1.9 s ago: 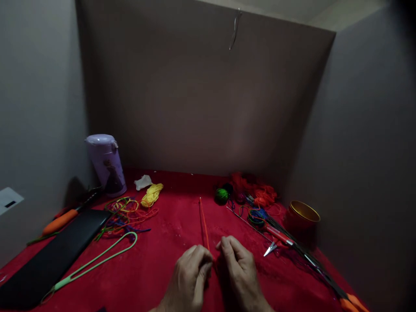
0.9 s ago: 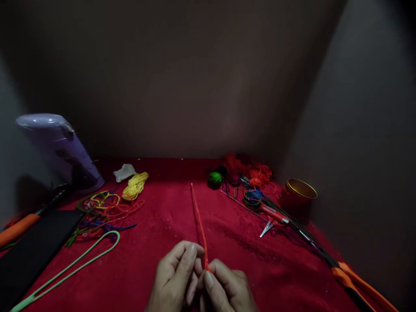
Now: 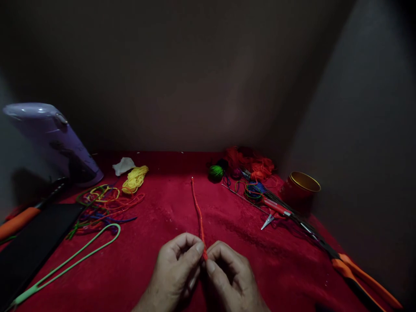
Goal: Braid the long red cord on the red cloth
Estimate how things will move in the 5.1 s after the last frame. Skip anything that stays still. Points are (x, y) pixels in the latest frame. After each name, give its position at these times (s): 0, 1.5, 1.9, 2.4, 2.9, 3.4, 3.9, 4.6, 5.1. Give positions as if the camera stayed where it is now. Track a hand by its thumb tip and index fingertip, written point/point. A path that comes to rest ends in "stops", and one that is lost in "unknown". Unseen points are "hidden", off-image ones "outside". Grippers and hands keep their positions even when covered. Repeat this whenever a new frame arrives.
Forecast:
long red cord: (202, 232) (204, 235) (202, 235) (203, 237) (203, 237) (204, 238) stops
left hand: (208, 240)/(201, 255) (210, 257)/(207, 260) (214, 264)/(207, 265) (209, 264)/(205, 263) (210, 257)/(207, 264) (213, 258)/(207, 266) (211, 256)/(212, 268) (207, 255)/(210, 262) (211, 255)/(205, 262)
right hand: (207, 258)/(207, 276) (213, 262)/(209, 283) (214, 262)/(213, 287) (216, 266)/(217, 290) (215, 272)/(215, 296) (214, 273)/(216, 297) (215, 272)/(213, 296) (214, 266)/(221, 295) (208, 269)/(208, 286)

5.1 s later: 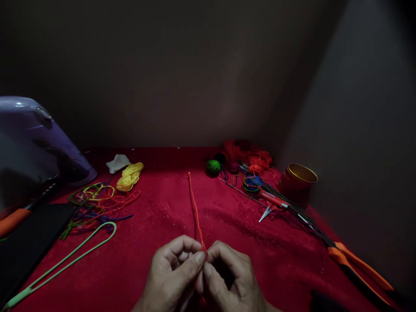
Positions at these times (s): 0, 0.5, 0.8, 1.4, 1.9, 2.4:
left hand: (208, 250)/(202, 257) (208, 254)/(204, 261) (208, 250)/(201, 258) (203, 248)/(198, 255) (201, 245)/(193, 251) (200, 252)/(197, 259)
right hand: (206, 264)/(206, 280) (208, 264)/(215, 285) (214, 257)/(215, 275) (212, 283)/(214, 293) (210, 278)/(217, 295) (209, 258)/(201, 264)

